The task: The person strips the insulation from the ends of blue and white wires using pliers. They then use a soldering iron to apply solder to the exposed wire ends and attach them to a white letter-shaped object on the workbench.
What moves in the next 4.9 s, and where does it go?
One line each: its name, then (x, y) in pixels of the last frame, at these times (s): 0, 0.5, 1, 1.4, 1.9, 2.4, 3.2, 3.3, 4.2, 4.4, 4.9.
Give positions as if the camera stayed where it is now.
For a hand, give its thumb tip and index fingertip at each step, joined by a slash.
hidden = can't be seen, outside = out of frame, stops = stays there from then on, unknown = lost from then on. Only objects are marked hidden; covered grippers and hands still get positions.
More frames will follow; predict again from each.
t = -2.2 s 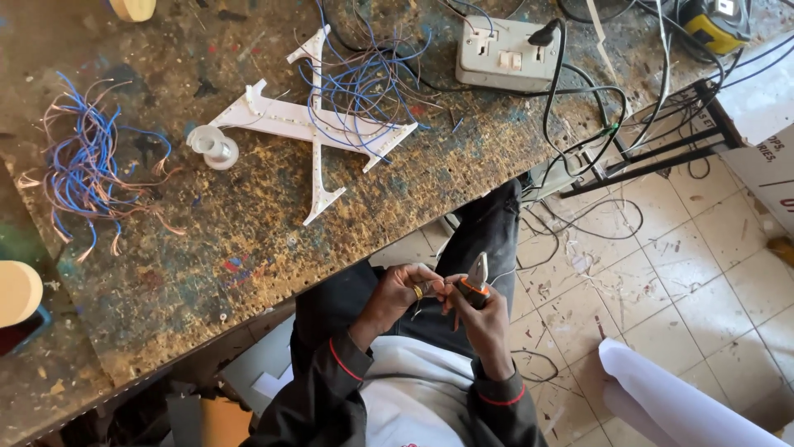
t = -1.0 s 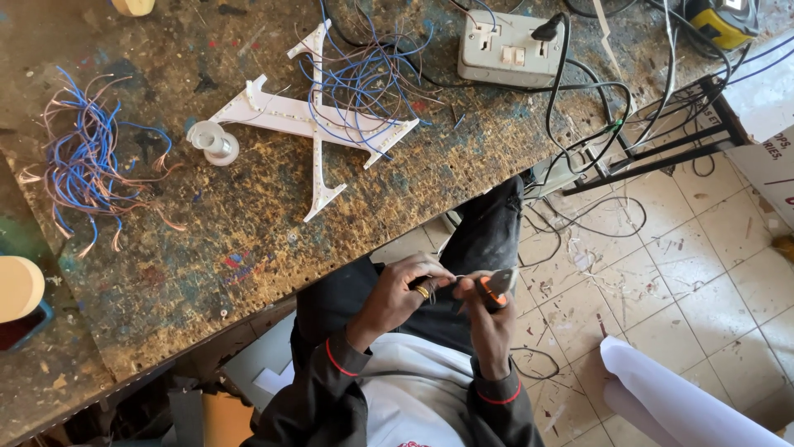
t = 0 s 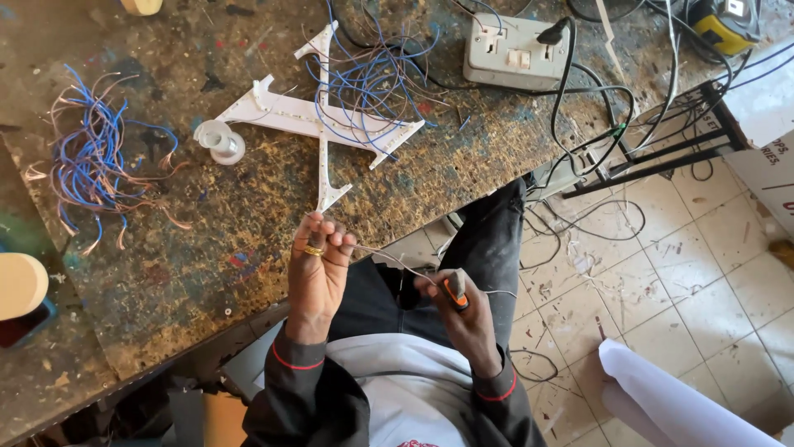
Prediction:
orange and black pliers: (457, 292) (454, 305) (456, 292) (459, 296) (457, 298) (458, 295) (437, 306) (439, 304) (454, 304) (460, 306) (476, 306)
thin white wire: (407, 267) (408, 278) (421, 268) (425, 277) (423, 282) (421, 283) (402, 286) (398, 282) (408, 280) (421, 288) (444, 286)
left hand: (319, 228)/(321, 221) (355, 241)/(368, 232) (388, 249)/(398, 243) (403, 254)/(416, 247) (408, 255)/(419, 249) (415, 256)/(423, 261) (372, 242)/(380, 242) (356, 239)/(362, 237) (337, 237)/(315, 220) (407, 286)/(408, 276) (429, 289)/(436, 292)
right hand: (425, 286)/(422, 280) (430, 300)/(418, 286) (419, 286)/(429, 274) (425, 283)/(429, 290) (428, 287)/(428, 299) (429, 288)/(428, 301) (409, 294)/(404, 299) (412, 295)/(406, 300) (428, 289)/(423, 295) (437, 294)/(428, 290) (447, 292)/(446, 298)

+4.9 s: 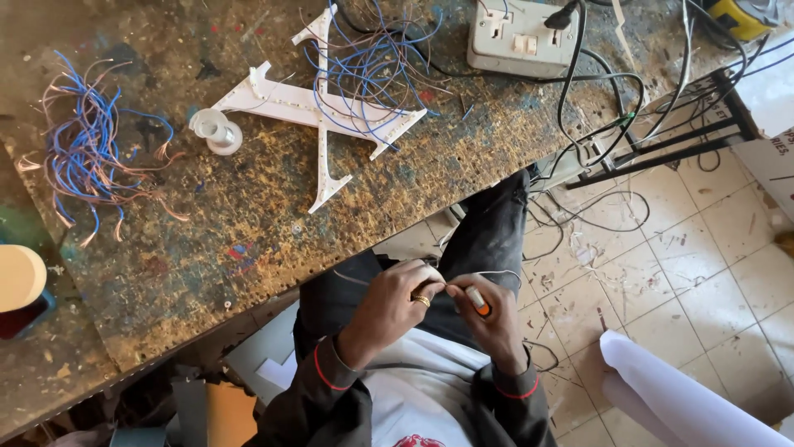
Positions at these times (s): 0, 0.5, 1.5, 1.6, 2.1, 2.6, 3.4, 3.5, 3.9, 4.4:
orange and black pliers: (479, 302) (452, 303) (436, 289) (436, 289) (442, 284) (440, 283) (439, 297) (444, 304) (432, 294) (482, 285)
thin white wire: (447, 282) (465, 253) (466, 251) (465, 251) (469, 249) (476, 254) (482, 266) (501, 263) (474, 251) (447, 244)
left hand: (431, 285)/(438, 287) (422, 264)/(416, 268) (422, 275)/(418, 278) (425, 275)/(421, 278) (429, 272)/(425, 275) (423, 270)/(422, 270) (423, 186)/(454, 159) (494, 251)/(480, 237) (432, 260)/(442, 252) (393, 251)/(401, 254)
right hand: (450, 288)/(449, 293) (436, 322)/(430, 283) (421, 295)/(414, 292) (422, 293)/(415, 294) (423, 290)/(424, 299) (429, 289)/(429, 294) (425, 300)/(437, 313) (438, 309)/(446, 313) (439, 316)/(424, 298) (467, 272)/(472, 271)

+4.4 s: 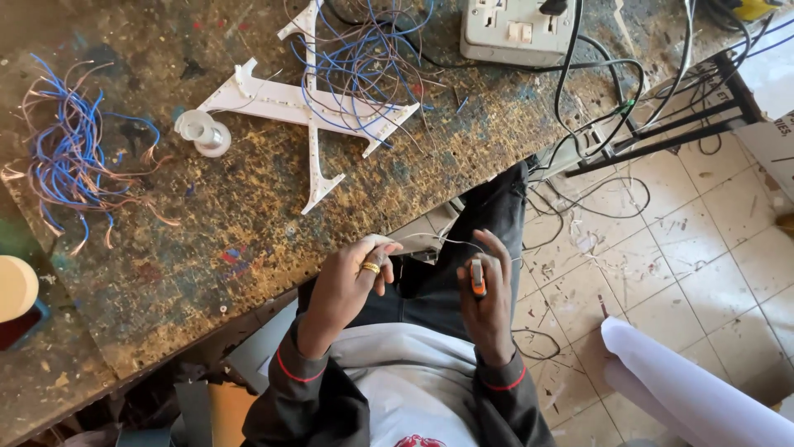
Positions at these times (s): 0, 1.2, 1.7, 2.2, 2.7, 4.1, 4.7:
orange and black pliers: (478, 278) (514, 204) (506, 198) (511, 222) (484, 266) (439, 275) (448, 280)
thin white wire: (440, 238) (453, 205) (450, 214) (462, 207) (450, 255) (480, 237) (486, 246)
left hand: (386, 247)/(395, 249) (386, 254)/(377, 257) (385, 248)/(381, 251) (379, 264)/(363, 275) (443, 261)/(440, 257) (431, 260)/(425, 264) (438, 275)/(434, 261)
right hand: (463, 266)/(468, 265) (483, 189)/(487, 188) (487, 181)/(489, 183) (481, 213)/(489, 212) (453, 259)/(458, 261) (421, 289)/(427, 290) (426, 292)/(434, 300)

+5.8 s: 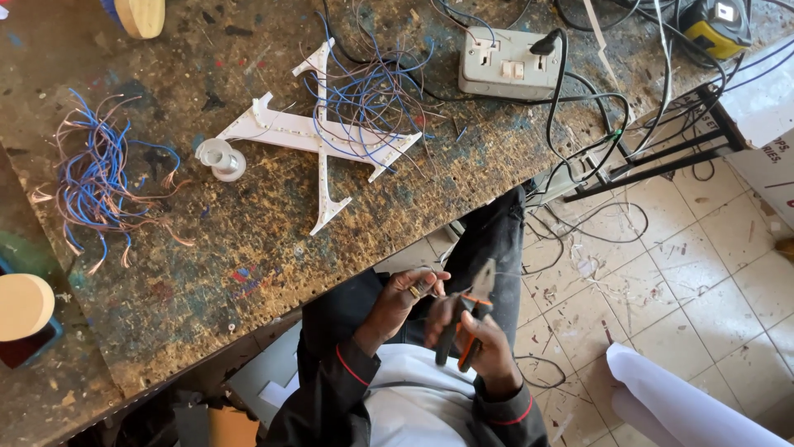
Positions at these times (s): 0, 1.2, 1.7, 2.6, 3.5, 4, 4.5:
orange and black pliers: (471, 310) (440, 297) (453, 293) (481, 298) (448, 297) stops
thin white wire: (457, 293) (412, 289) (406, 278) (454, 286) (476, 267) stops
left hand: (434, 277)/(439, 295) (361, 257)/(378, 264) (347, 257)/(371, 265) (448, 290)/(446, 295) (427, 288)/(421, 298) (428, 286)/(422, 299) (431, 294)/(426, 303)
right hand: (463, 316)/(443, 330) (435, 300)/(427, 304) (438, 287)/(439, 288) (457, 288)/(456, 295) (433, 310)/(433, 311) stops

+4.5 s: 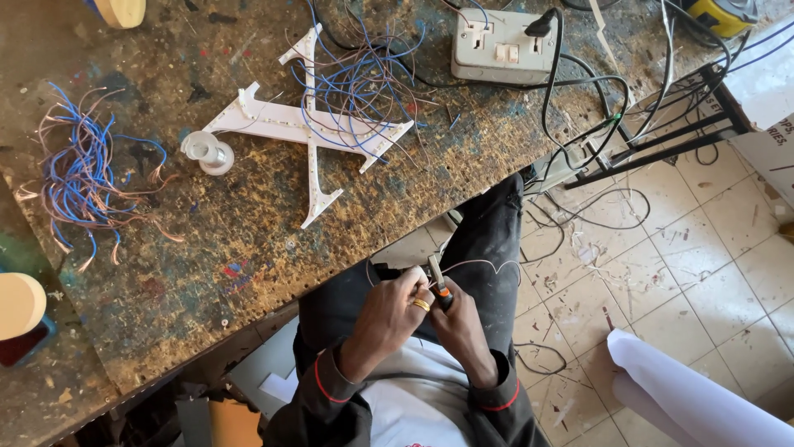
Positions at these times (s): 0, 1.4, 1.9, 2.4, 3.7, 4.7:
orange and black pliers: (440, 284) (440, 298) (477, 285) (497, 227) (483, 265) (435, 288)
thin white wire: (471, 261) (474, 275) (445, 266) (454, 236) (445, 255) (420, 256)
left hand: (427, 287)/(422, 296) (435, 278)/(435, 287) (423, 275)/(427, 271) (378, 274)/(386, 265) (432, 280)/(429, 261) (421, 264)/(420, 265)
right hand: (432, 300)/(431, 304) (442, 316)/(439, 305) (460, 281)/(457, 252) (474, 222)/(477, 219) (463, 253)/(466, 265) (417, 295)/(428, 309)

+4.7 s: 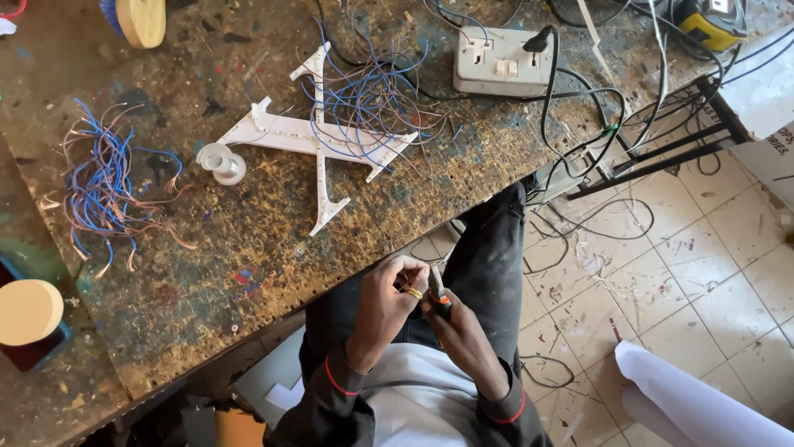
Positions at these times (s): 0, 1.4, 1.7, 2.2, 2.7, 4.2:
orange and black pliers: (439, 296) (444, 289) (450, 292) (449, 307) (459, 307) (461, 308)
thin white wire: (424, 263) (441, 269) (437, 266) (435, 253) (442, 276) (404, 292)
left hand: (425, 271)/(424, 272) (430, 281)/(428, 283) (441, 288)/(439, 288) (438, 285)/(432, 292) (438, 279)/(437, 270) (353, 248)/(347, 226)
right hand: (422, 302)/(432, 316) (435, 304)/(444, 309) (431, 302)/(442, 314) (430, 301)/(420, 312) (455, 298)/(435, 324) (435, 296)/(435, 291)

